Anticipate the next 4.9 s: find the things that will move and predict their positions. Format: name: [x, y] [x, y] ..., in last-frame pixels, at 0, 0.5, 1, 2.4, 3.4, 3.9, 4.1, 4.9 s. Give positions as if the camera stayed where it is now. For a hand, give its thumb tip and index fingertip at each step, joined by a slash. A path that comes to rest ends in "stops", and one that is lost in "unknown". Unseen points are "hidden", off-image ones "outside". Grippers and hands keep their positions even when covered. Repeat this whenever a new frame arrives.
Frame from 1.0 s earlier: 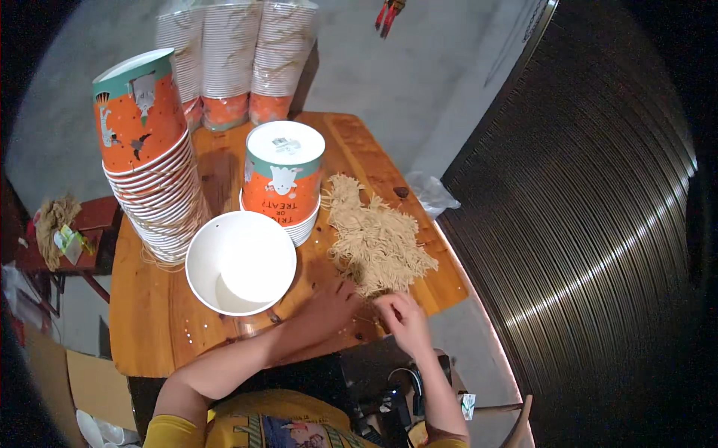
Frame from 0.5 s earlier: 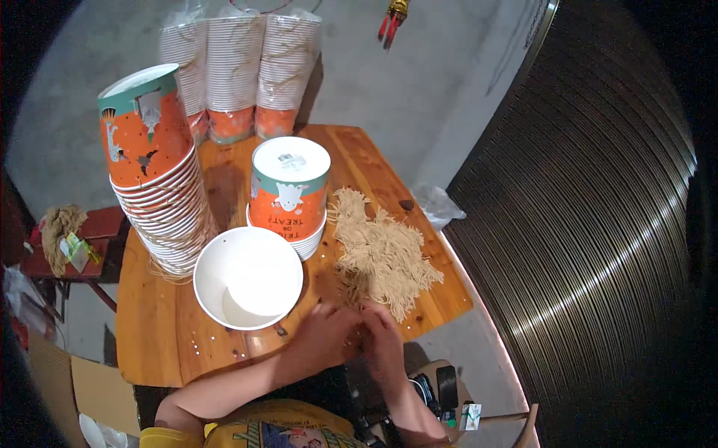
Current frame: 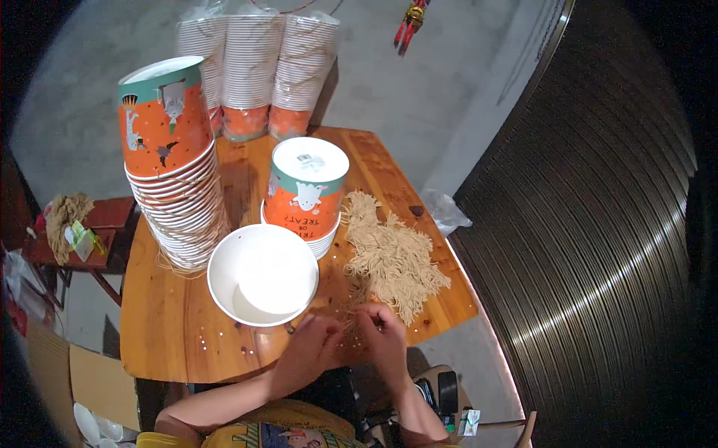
piece of jute twine: [349, 321] [317, 343] [286, 360] [290, 316] [297, 290] [300, 289] [298, 288] [308, 280]
left hand: [336, 339]/[337, 330] [314, 365]/[313, 351] [279, 368]/[279, 358] [287, 310]/[287, 309] [294, 303]/[298, 291] [302, 302]/[302, 302] [298, 295]/[296, 294] [305, 302]/[307, 301]
right hand: [359, 316]/[360, 310] [324, 341]/[324, 332] [293, 365]/[292, 357] [291, 317]/[300, 319] [302, 294]/[301, 292] [307, 311]/[308, 303] [307, 300]/[308, 292] [314, 279]/[316, 270]

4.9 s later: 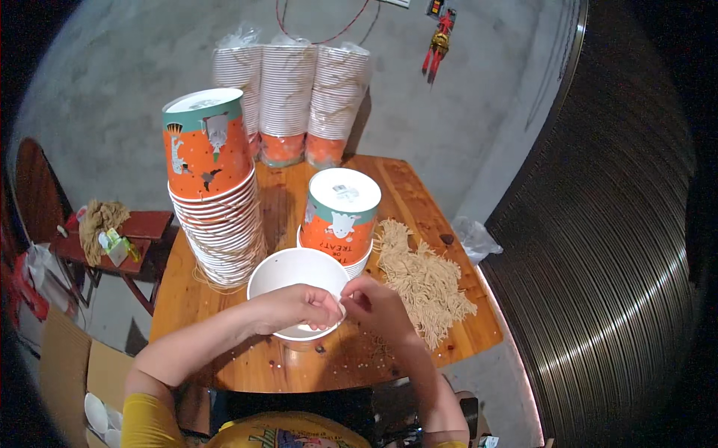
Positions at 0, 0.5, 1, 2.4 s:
piece of jute twine: [340, 302] [342, 321] [338, 326] [330, 332]
right hand: [345, 302]/[347, 293] [340, 329]/[350, 323] [339, 328]/[348, 328] [340, 339]/[346, 334]

